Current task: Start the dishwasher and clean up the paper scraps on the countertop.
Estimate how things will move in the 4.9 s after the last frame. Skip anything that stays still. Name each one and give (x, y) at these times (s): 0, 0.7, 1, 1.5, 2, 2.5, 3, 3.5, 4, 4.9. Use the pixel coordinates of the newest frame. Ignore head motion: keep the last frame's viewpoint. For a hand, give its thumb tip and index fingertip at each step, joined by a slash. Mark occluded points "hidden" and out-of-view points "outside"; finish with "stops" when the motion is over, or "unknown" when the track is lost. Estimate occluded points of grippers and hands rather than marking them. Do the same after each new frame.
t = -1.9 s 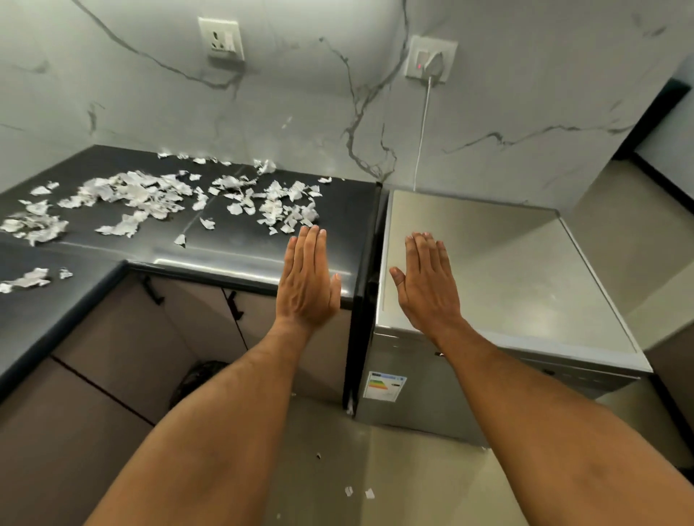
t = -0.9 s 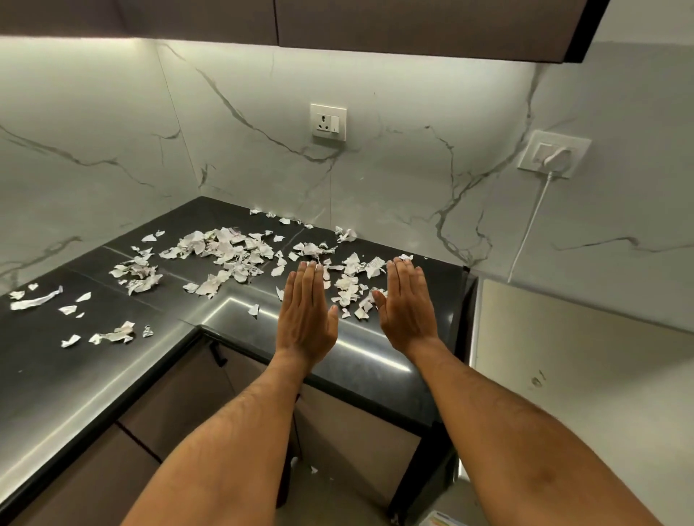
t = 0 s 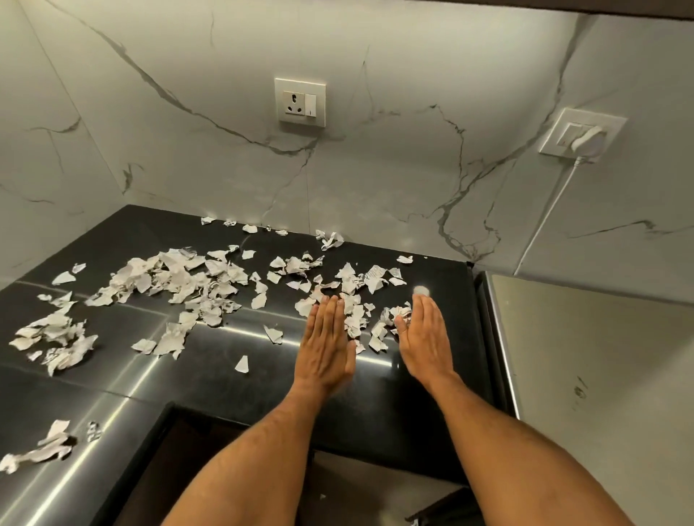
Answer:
bunch of white paper scraps: (358, 304) (346, 301) (298, 285) (295, 293) (295, 293) (275, 274) (258, 273) (235, 287) (214, 295) (218, 284)
left hand: (350, 345)/(337, 301) (346, 335)/(339, 304) (299, 319)/(286, 294) (368, 291)/(357, 264) (365, 287)/(354, 268) (301, 290)/(293, 270) (312, 271)/(303, 253) (281, 273)/(275, 260) (178, 304)/(150, 291) (214, 274)/(212, 279)
right hand: (400, 319)/(419, 297) (351, 302)/(367, 290) (301, 289)/(313, 276) (384, 269)/(401, 258) (370, 256)/(385, 249) (299, 265)/(306, 258) (316, 240)/(325, 233) (283, 257)/(288, 257) (234, 277)/(243, 268) (217, 272)/(220, 273)

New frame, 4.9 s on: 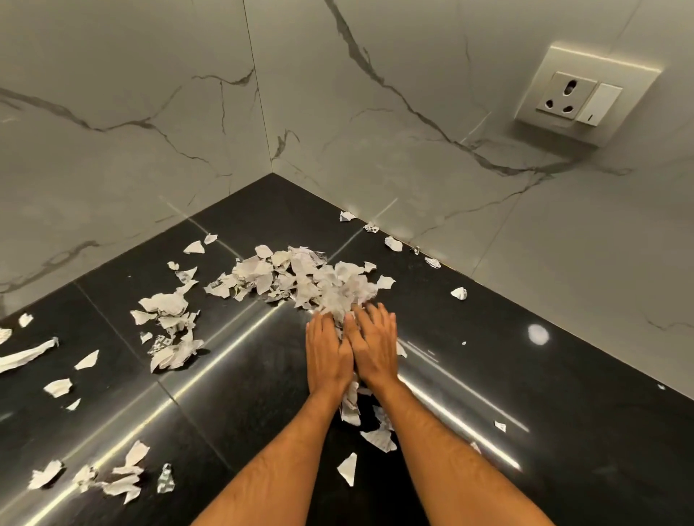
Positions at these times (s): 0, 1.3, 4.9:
bunch of white paper scraps: (347, 331) outside outside
left hand: (347, 317)/(339, 312) (273, 443)/(285, 414) unknown
right hand: (351, 315)/(350, 305) (270, 438)/(259, 426) outside

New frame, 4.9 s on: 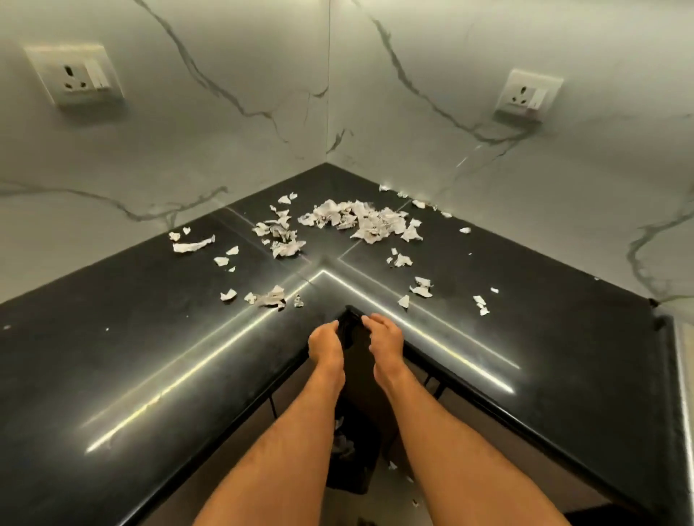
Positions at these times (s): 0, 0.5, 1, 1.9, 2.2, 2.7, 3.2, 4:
bunch of white paper scraps: (363, 220) (363, 220) (363, 220) (367, 207) (367, 209) (363, 216) (350, 207) (363, 204)
right hand: (362, 320)/(366, 316) (441, 268)/(453, 265) (476, 271)/(504, 270) (392, 223)/(401, 217) (439, 221)/(456, 219) (423, 205)/(438, 205) (400, 196)/(405, 193) (364, 197)/(359, 194)

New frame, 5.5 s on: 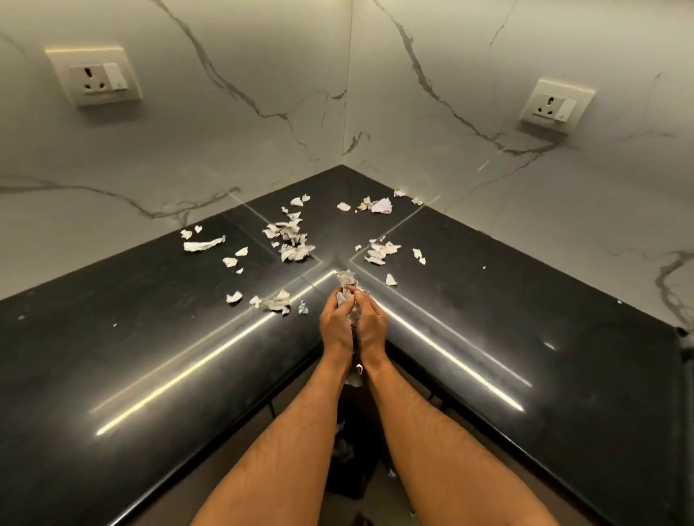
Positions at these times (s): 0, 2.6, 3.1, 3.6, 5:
bunch of white paper scraps: (351, 306) hidden (347, 446) stops

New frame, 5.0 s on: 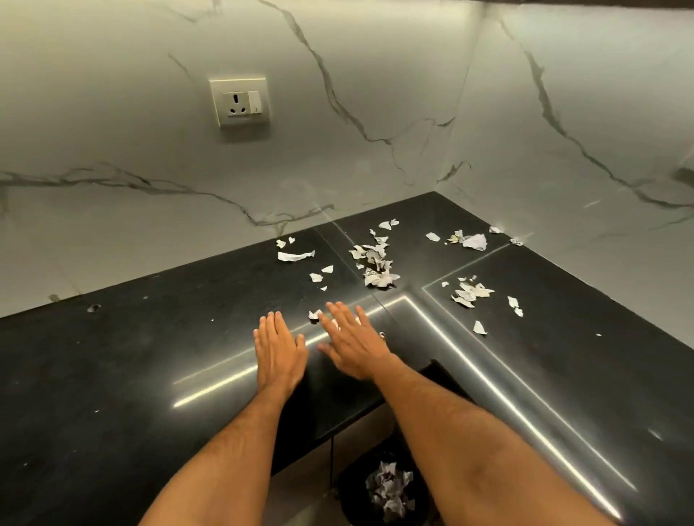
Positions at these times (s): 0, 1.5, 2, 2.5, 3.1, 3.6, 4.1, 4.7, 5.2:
bunch of white paper scraps: (375, 264) (375, 264) (387, 255) (432, 256) (440, 261) (450, 260) (466, 245) stops
left hand: (297, 335)/(274, 312) (294, 249)/(281, 234) (348, 245)/(338, 231) (417, 253)/(410, 242) (376, 280)/(369, 266) (427, 283)/(408, 270) (463, 262)/(446, 249) (480, 300)/(468, 277) (480, 289)/(465, 273)
right hand: (319, 344)/(322, 314) (294, 269)/(302, 247) (342, 264)/(353, 247) (414, 269)/(426, 250) (382, 308)/(388, 280) (424, 316)/(423, 285) (461, 285)/(462, 263) (474, 316)/(494, 289) (477, 302)/(499, 281)

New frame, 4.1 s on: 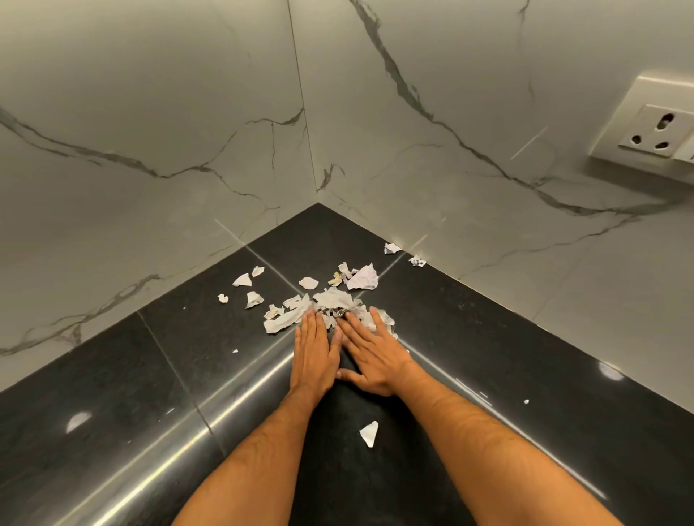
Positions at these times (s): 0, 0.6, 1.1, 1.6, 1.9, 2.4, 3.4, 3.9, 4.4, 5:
bunch of white paper scraps: (334, 307) (330, 319) (330, 319) (332, 290) (327, 278) (332, 291) (332, 304) (333, 306) (330, 311) (333, 302)
left hand: (336, 331)/(316, 310) (353, 407)/(338, 365) (349, 393)/(337, 354) (339, 321)/(326, 294) (320, 302)/(311, 278) (252, 283)/(221, 277) (293, 275)/(277, 260) (319, 265)/(314, 254) (304, 286)/(297, 266) (323, 289)/(318, 275)
right hand: (335, 372)/(340, 326) (347, 437)/(376, 375) (356, 401)/(385, 356) (342, 338)/(354, 297) (328, 306)/(342, 270) (371, 257)/(395, 245) (367, 258)/(382, 249) (345, 258)/(354, 250) (349, 282)/(356, 262) (329, 289)/(317, 284)

